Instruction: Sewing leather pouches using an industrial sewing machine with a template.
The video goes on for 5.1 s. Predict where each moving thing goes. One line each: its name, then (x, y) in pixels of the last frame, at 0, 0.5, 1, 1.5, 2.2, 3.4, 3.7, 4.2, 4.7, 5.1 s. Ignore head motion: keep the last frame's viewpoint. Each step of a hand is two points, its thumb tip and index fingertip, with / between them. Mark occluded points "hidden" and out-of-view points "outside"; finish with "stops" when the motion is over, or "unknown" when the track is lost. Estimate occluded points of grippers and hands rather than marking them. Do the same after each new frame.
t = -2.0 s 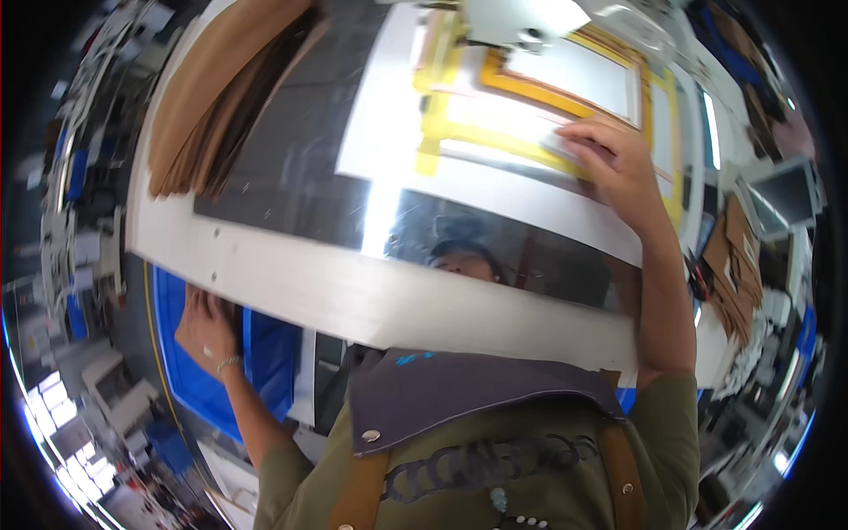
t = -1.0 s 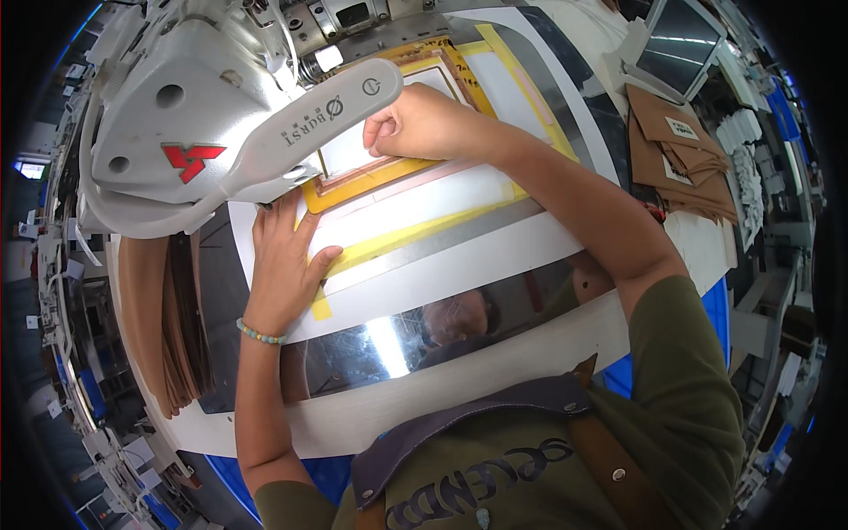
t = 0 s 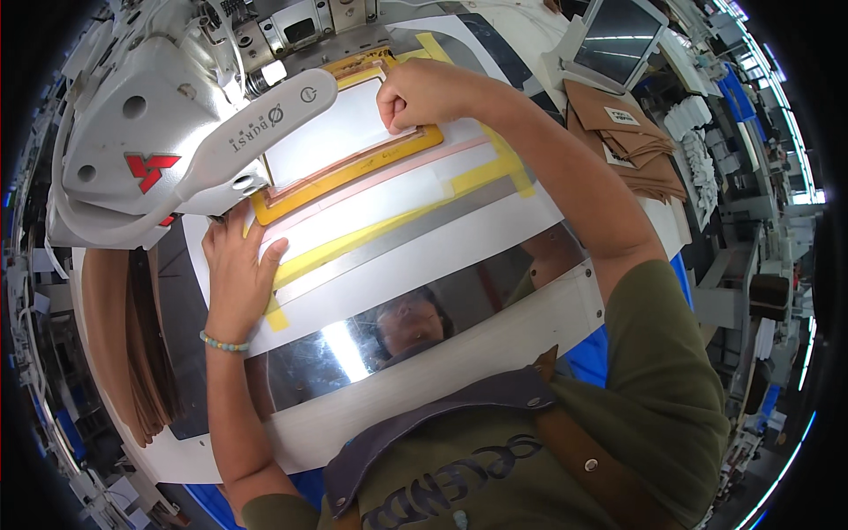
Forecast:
long brown panel: (106, 325) (106, 325) (106, 325) (106, 325) (106, 308) (164, 281) (158, 277) (176, 270) (242, 218) (335, 135)
left hand: (282, 240)/(264, 208) (282, 240)/(265, 208) (287, 236)/(271, 207) (246, 230)/(234, 208) (94, 290)/(97, 288) (203, 262)/(197, 244) (198, 224)/(194, 205) (181, 358)/(174, 341) (192, 308)/(188, 293) (241, 246)/(247, 218)
right hand: (398, 130)/(397, 130) (406, 118)/(406, 124) (317, 145)/(317, 155) (352, 153)/(330, 157) (347, 200)/(316, 189) (279, 249)/(256, 241) (274, 244)/(271, 242) (273, 247)/(271, 244) (373, 198)/(379, 200) (477, 139)/(470, 131)

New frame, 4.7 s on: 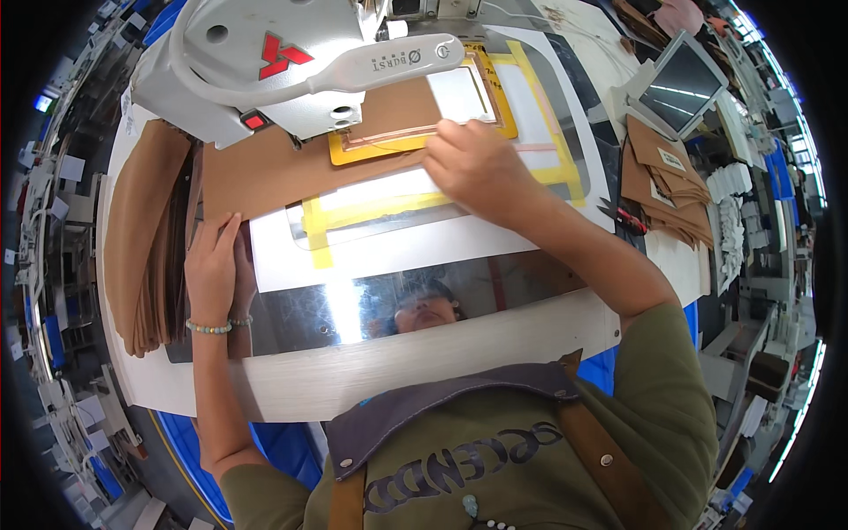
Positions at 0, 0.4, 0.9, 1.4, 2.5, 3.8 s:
long brown panel: (311, 156) (421, 106) (431, 105) (430, 105) (413, 110) (472, 91)
brown pocket piece with white label: hidden hidden (659, 152) (659, 152) (659, 152) (639, 144)
left hand: (229, 233)/(231, 216) (300, 184)/(314, 159) (298, 202)/(302, 161) (291, 197)/(295, 159) (303, 202)/(291, 161) (283, 209)/(293, 171)
right hand: (443, 170)/(448, 173) (544, 145)/(539, 136) (525, 176)/(532, 139) (525, 174)/(532, 135) unknown

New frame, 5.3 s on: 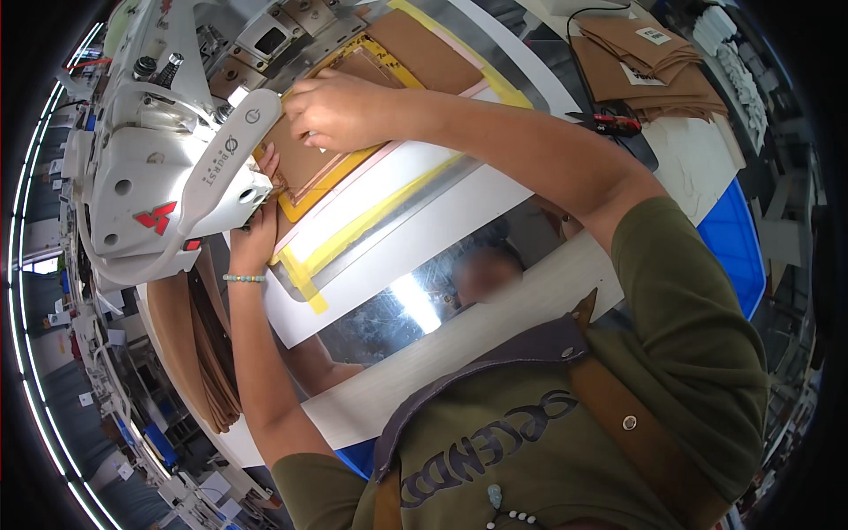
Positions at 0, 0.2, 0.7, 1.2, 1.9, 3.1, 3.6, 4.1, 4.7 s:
long brown panel: (364, 77) (364, 77) (364, 77) (364, 77) (364, 77) (453, 91) (432, 67) (429, 62) (420, 65)
brown pocket piece with white label: (302, 148) (313, 136) (312, 136) (327, 110) (334, 101) (355, 190) (373, 165) (374, 166) (365, 169)
yellow-framed sewing template: (344, 126) (344, 126) (344, 126) (344, 126) (344, 126) (363, 175) (375, 171) (378, 172) (371, 175)
left hand: (271, 190)/(275, 164) (267, 184)/(273, 156) (270, 171)/(271, 149) (266, 194)/(260, 172) (267, 187)/(262, 171) (268, 248)/(275, 231) (325, 232)/(321, 199) (332, 229)/(324, 191) (332, 227)/(318, 193)
right hand: (311, 137)/(308, 140) (315, 174)/(297, 187) (319, 172)/(302, 185) (318, 170)/(299, 182) (319, 167)/(303, 178) (336, 191)/(322, 195) (438, 130)/(413, 119) (436, 127)/(413, 119) (435, 127)/(403, 118)

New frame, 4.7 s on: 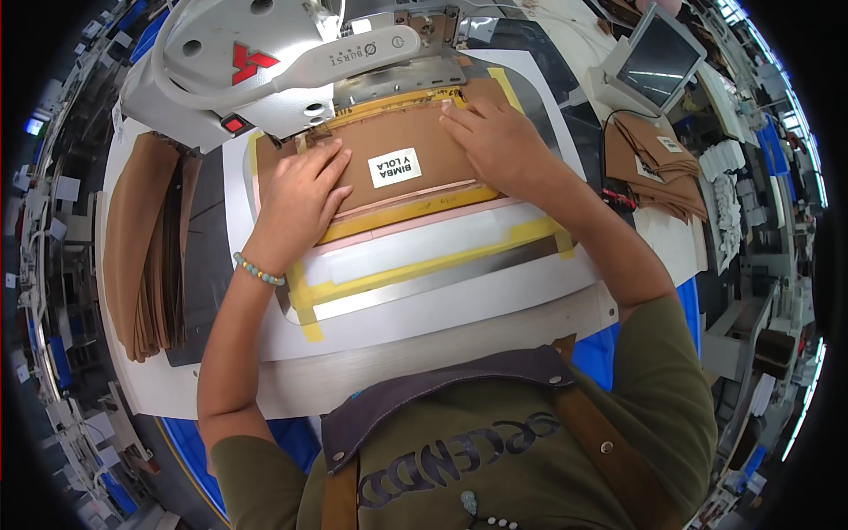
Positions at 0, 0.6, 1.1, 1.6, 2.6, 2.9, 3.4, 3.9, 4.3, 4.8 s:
long brown panel: (484, 90) (267, 195) (232, 205) (400, 151) (208, 210) (203, 211) (379, 130) (374, 115) stops
brown pocket piece with white label: (394, 152) (373, 155) (319, 170) (298, 178) (289, 181) (283, 178) (276, 155) (275, 144) stops
yellow-framed sewing template: (394, 162) (374, 163) (330, 174) (306, 182) (295, 184) (287, 181) (282, 159) (278, 140) stops
left hand: (343, 189)/(346, 153) (389, 187)/(397, 154) (370, 182)/(378, 151) (344, 179)/(350, 151) (330, 247)/(344, 204) (324, 236)/(339, 196) (317, 202)/(327, 169) (301, 165)/(309, 143) (215, 172)/(218, 152) (195, 187)/(188, 168)
right hand: (471, 144)/(449, 125) (445, 148)/(427, 130) (409, 161)/(393, 140) (465, 153)/(455, 137) (376, 188)/(345, 173) (389, 180)/(359, 163) (426, 146)/(410, 133) (427, 140)/(409, 124) (427, 142)/(410, 127) (446, 155)/(426, 140)

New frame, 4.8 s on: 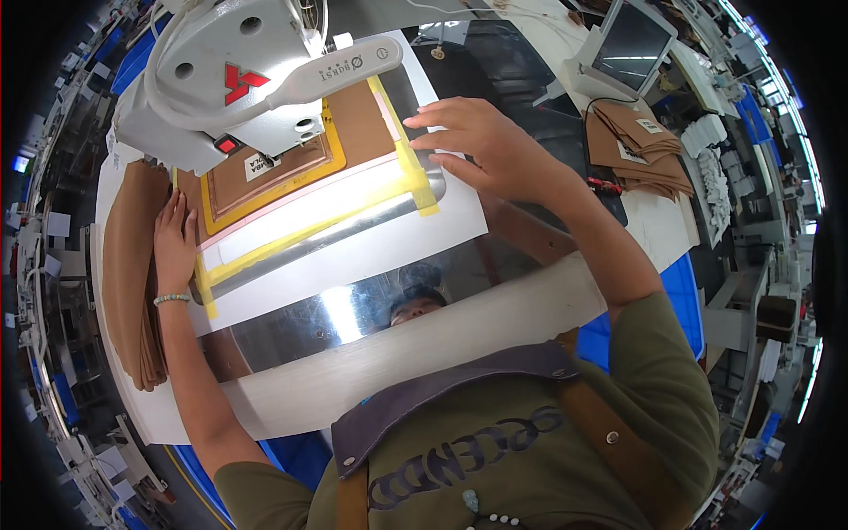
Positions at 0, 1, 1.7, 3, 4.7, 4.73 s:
long brown panel: (358, 122) (345, 129) (212, 451) hidden hidden hidden
brown pocket piece with white label: (265, 166) (367, 111) (220, 460) hidden hidden hidden
yellow-framed sewing template: (272, 162) (375, 116) stops
left hand: (188, 215)/(179, 196) (240, 176)/(232, 174) (247, 516)/(229, 512) (312, 211)/(297, 171) (308, 203)/(296, 171) (308, 203)/(297, 170)
right hand: (433, 158)/(413, 147) (376, 201)/(374, 185) (383, 182)/(385, 174) (365, 129)/(356, 134) (431, 89)/(434, 93) (428, 84)/(432, 85)

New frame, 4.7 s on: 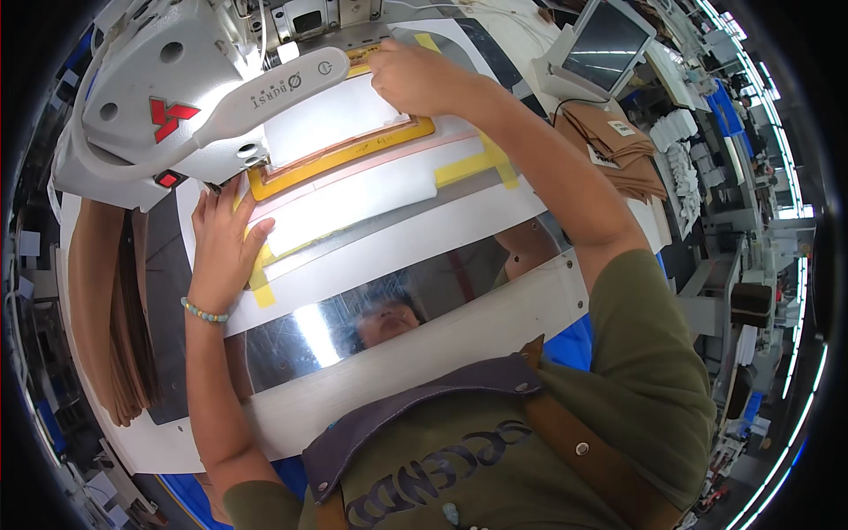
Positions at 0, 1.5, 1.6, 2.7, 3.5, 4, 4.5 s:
long brown panel: (95, 298) (85, 306) (85, 306) (155, 253) (189, 231) (229, 207) (192, 250)
left hand: (267, 223)/(254, 188) (107, 269)/(103, 244) (107, 270)/(103, 244) (200, 266)/(199, 238) (156, 322)/(153, 304) (148, 289)/(146, 270) (174, 310)/(168, 272)
right hand: (390, 90)/(395, 91) (402, 95)/(384, 95) (401, 96)/(383, 96) (307, 213)/(294, 213) (310, 208)/(310, 205) (400, 142)/(394, 131) (377, 136)/(350, 117)

